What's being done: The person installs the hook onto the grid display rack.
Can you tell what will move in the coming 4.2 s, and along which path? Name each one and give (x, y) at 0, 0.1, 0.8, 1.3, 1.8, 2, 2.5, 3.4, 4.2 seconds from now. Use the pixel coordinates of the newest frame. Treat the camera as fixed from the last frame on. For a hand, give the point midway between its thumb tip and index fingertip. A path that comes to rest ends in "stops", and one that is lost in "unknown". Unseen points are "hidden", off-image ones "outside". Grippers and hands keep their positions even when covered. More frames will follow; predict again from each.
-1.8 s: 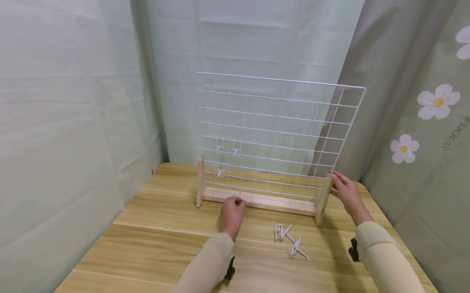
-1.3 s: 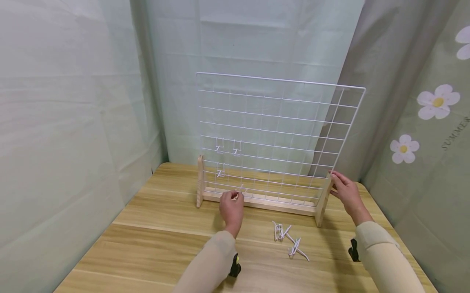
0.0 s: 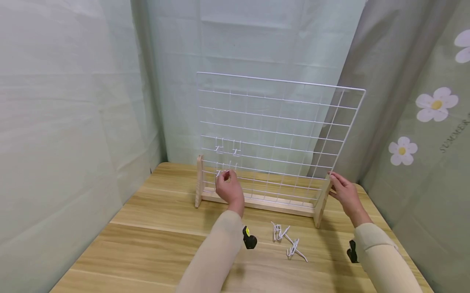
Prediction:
left hand: (223, 172) (223, 172) (224, 174) (224, 179) (214, 186) (208, 187) (192, 178) (189, 156) (191, 153)

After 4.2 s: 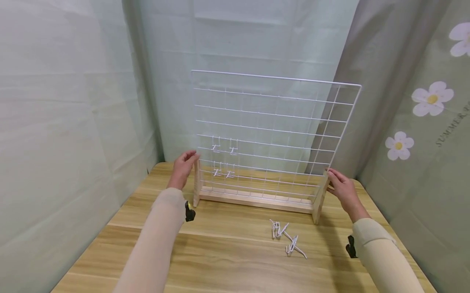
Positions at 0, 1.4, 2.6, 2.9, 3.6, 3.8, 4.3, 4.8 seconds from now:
right hand: (321, 171) (322, 170) (328, 173) (331, 181) (319, 202) (311, 208) (298, 223) (296, 236)

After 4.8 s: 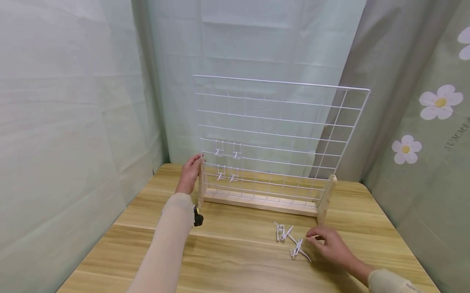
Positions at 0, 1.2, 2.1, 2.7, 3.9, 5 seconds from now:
white metal hook: (298, 250) (297, 249) (297, 249) (296, 248) (299, 218) (306, 171)
right hand: (299, 240) (292, 255) (291, 254) (292, 252) (294, 222) (302, 177)

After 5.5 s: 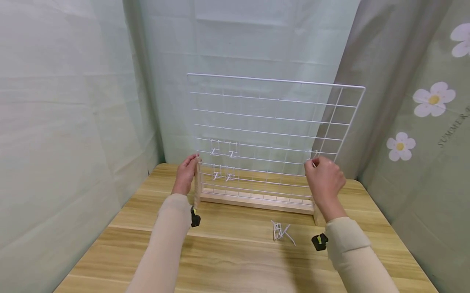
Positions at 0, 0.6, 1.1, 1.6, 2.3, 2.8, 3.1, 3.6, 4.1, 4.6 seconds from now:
right hand: (305, 164) (306, 161) (305, 160) (304, 161) (302, 163) (304, 162) (304, 163) (301, 167) (299, 174) (300, 183)

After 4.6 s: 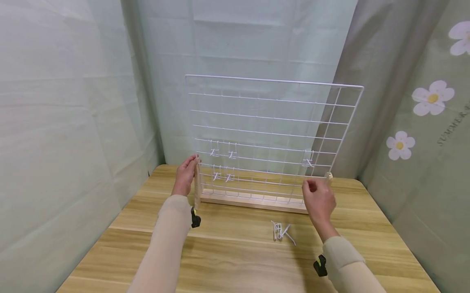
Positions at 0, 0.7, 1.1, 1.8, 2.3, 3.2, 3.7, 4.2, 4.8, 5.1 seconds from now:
right hand: (300, 183) (294, 194) (289, 206) (288, 223) (287, 231) (282, 237) stops

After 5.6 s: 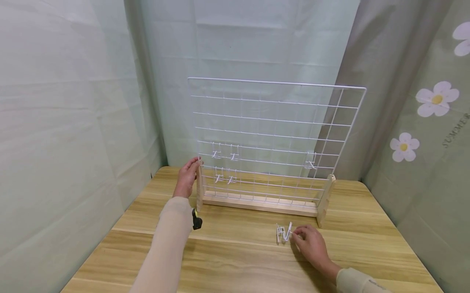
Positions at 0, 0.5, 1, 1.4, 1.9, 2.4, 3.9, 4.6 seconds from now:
white metal hook: (289, 232) (289, 232) (290, 233) (295, 235) (298, 232) (298, 221) (318, 190) (333, 170)
right hand: (285, 237) (286, 236) (287, 234) (292, 235) (296, 234) (295, 224) (312, 194) (330, 173)

